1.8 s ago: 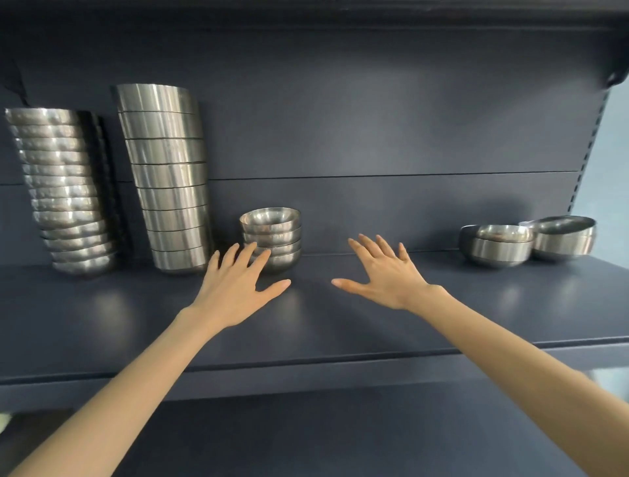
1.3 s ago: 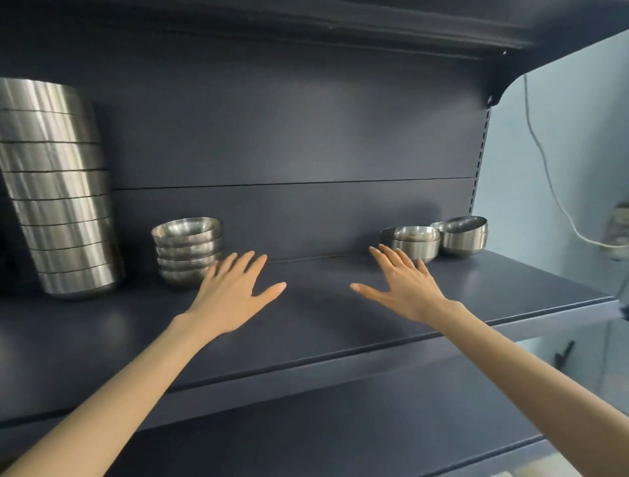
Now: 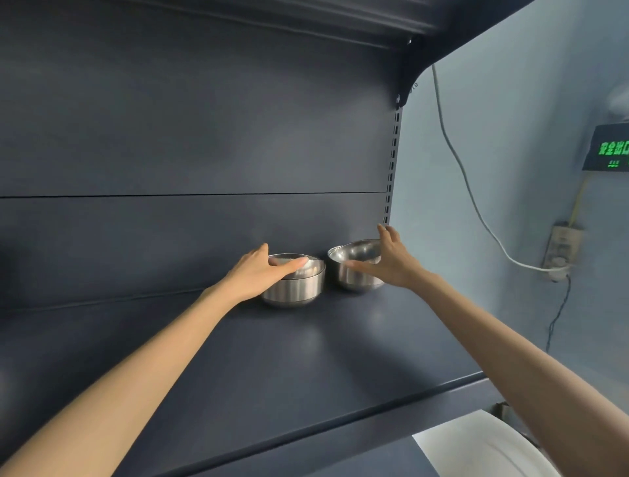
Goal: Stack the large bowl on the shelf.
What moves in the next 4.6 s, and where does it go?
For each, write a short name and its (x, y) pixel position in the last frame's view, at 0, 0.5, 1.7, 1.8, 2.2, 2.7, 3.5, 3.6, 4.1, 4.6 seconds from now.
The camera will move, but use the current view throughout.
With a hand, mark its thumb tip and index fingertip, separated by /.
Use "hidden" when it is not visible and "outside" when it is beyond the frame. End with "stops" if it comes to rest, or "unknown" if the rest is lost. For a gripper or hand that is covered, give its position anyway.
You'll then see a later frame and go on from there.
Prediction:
small rounded steel bowl: (295, 268) (295, 266) (296, 265) (297, 264) (287, 265) (278, 260) (208, 271) (186, 276) (14, 302) outside
small rounded steel bowl: (354, 254) (356, 254) (355, 254) (355, 254) (355, 251) (307, 228) (218, 240) (196, 242) (38, 260) outside
left hand: (305, 258)/(267, 244) (298, 261)/(258, 262) (305, 264)/(256, 243) (303, 264)/(258, 245) (296, 270)/(253, 238) (287, 261)/(251, 236) (206, 271)/(193, 241) (181, 274)/(171, 245) outside outside
right hand: (343, 264)/(379, 224) (360, 265)/(364, 255) (348, 264)/(366, 250) (348, 262)/(360, 254) (350, 240)/(358, 246) (311, 219)/(328, 216) (205, 227)/(244, 227) (190, 235)/(228, 228) (24, 271)/(83, 257) outside

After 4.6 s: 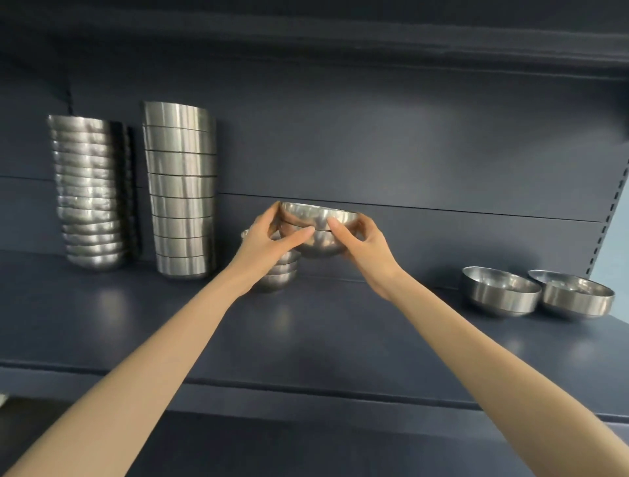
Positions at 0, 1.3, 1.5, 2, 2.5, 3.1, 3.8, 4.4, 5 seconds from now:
small rounded steel bowl: (317, 241) (275, 235) (274, 237) (275, 236) stops
small rounded steel bowl: (319, 217) (277, 218) stops
left hand: (315, 230)/(303, 216) (257, 228)/(254, 219) (256, 232)/(254, 219) (262, 248)/(253, 212) (244, 269)/(240, 244) (263, 300)/(270, 264) (410, 325)/(386, 284) (507, 284)/(484, 257) (574, 292)/(527, 258)
right hand: (328, 220)/(338, 226) (271, 229)/(294, 212) (269, 232)/(292, 214) (269, 229)/(288, 224) (280, 270)/(314, 241) (333, 309)/(366, 272) (496, 358)/(523, 314) (556, 320)/(594, 290) (595, 304)/(621, 275)

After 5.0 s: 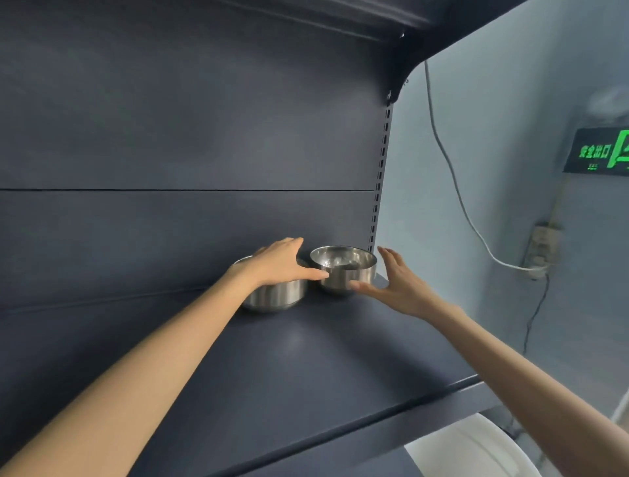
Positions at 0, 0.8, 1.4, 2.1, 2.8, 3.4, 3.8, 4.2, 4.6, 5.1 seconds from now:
large straight-sided steel bowl: (270, 289) (270, 289) (270, 289) (270, 289) (265, 289) (127, 305) (15, 347) outside outside outside
large straight-sided steel bowl: (343, 269) (348, 253) (283, 228) (270, 257) (264, 254) (143, 255) (48, 278) outside outside outside
left hand: (330, 272)/(301, 237) (351, 260)/(324, 246) (284, 237)/(271, 217) (270, 265)/(252, 246) (257, 273)/(233, 237) (98, 286)/(83, 231) outside outside outside outside
right hand: (350, 281)/(377, 243) (358, 265)/(370, 241) (294, 239)/(309, 213) (281, 268)/(295, 242) (272, 271)/(283, 243) (121, 277)/(157, 240) outside/(71, 255) outside outside outside

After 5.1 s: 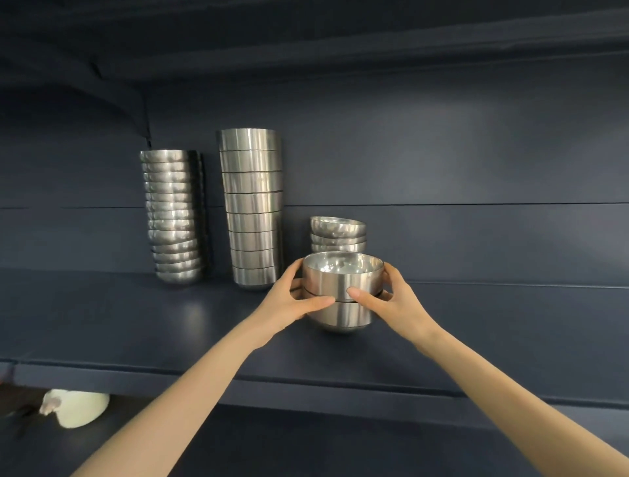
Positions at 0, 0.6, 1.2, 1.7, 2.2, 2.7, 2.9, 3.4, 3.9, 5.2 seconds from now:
large straight-sided steel bowl: (342, 313) (256, 310) (242, 308) (178, 293) (41, 288) (22, 268) (27, 262) outside outside outside
large straight-sided steel bowl: (342, 276) (260, 277) (247, 275) (192, 260) (60, 255) (34, 244) (38, 238) (10, 237) outside outside
left hand: (331, 300)/(310, 257) (246, 299)/(234, 260) (231, 292)/(217, 258) (166, 276)/(166, 240) (29, 273)/(31, 236) outside/(8, 227) (10, 249)/(12, 224) outside outside outside
right hand: (349, 291)/(368, 259) (251, 291)/(285, 261) (248, 289)/(275, 260) (186, 278)/(223, 247) (37, 272)/(93, 242) (30, 256)/(68, 240) (33, 250)/(68, 235) (1, 242)/(42, 232) outside outside

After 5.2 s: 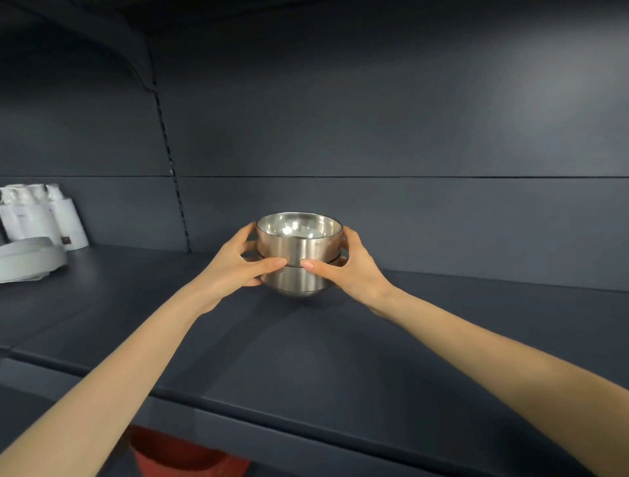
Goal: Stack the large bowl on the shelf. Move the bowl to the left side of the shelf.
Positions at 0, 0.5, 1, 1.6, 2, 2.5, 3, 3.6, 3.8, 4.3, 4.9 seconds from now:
large straight-sided steel bowl: (298, 277) (247, 269) (249, 263) (244, 262) (250, 260) (250, 260) (250, 260) hidden hidden hidden hidden
large straight-sided steel bowl: (299, 239) (250, 236) (251, 234) (246, 232) (250, 232) (250, 232) (250, 232) hidden hidden hidden hidden
left hand: (283, 259)/(270, 219) (221, 253)/(230, 225) (229, 245)/(230, 222) (228, 244)/(226, 228) (232, 258)/(218, 219) (379, 322)/(355, 259) outside/(564, 301) outside outside outside outside
right hand: (305, 263)/(330, 226) (245, 256)/(283, 224) (237, 251)/(277, 225) (238, 258)/(285, 227) (294, 285)/(327, 239) (543, 356)/(572, 286) outside outside outside outside unknown

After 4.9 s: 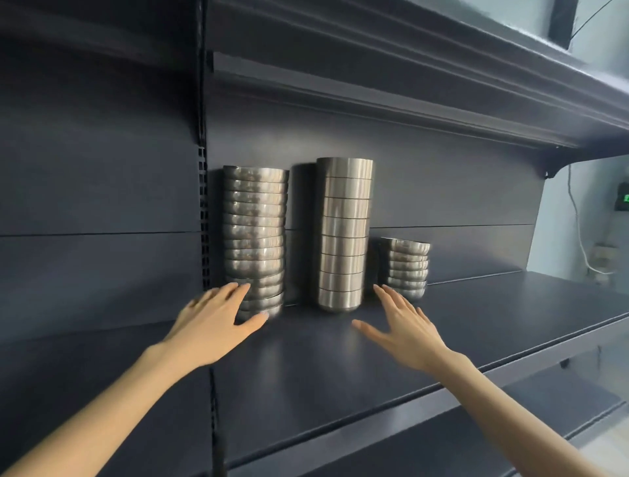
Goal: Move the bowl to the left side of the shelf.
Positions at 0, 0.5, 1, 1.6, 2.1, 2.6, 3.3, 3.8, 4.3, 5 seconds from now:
stack of three large steel bowls: (346, 189) (346, 189) (346, 189) (350, 188) (349, 186) (351, 176) (346, 179) (312, 219) (298, 271) (164, 314)
left hand: (268, 307)/(249, 273) (336, 216)/(317, 190) (347, 190)/(331, 161) (355, 192)/(332, 159) (355, 189)/(327, 154) (355, 179)/(325, 141) (350, 182)/(315, 139) (309, 224)/(275, 174) (303, 279)/(261, 221) (157, 327)/(74, 257)
right hand: (353, 319)/(375, 278) (373, 231)/(394, 211) (364, 191)/(379, 164) (359, 192)/(375, 164) (358, 190)/(374, 163) (361, 176)/(379, 148) (355, 179)/(380, 147) (324, 217)/(351, 181) (308, 270)/(338, 226) (168, 328)/(223, 247)

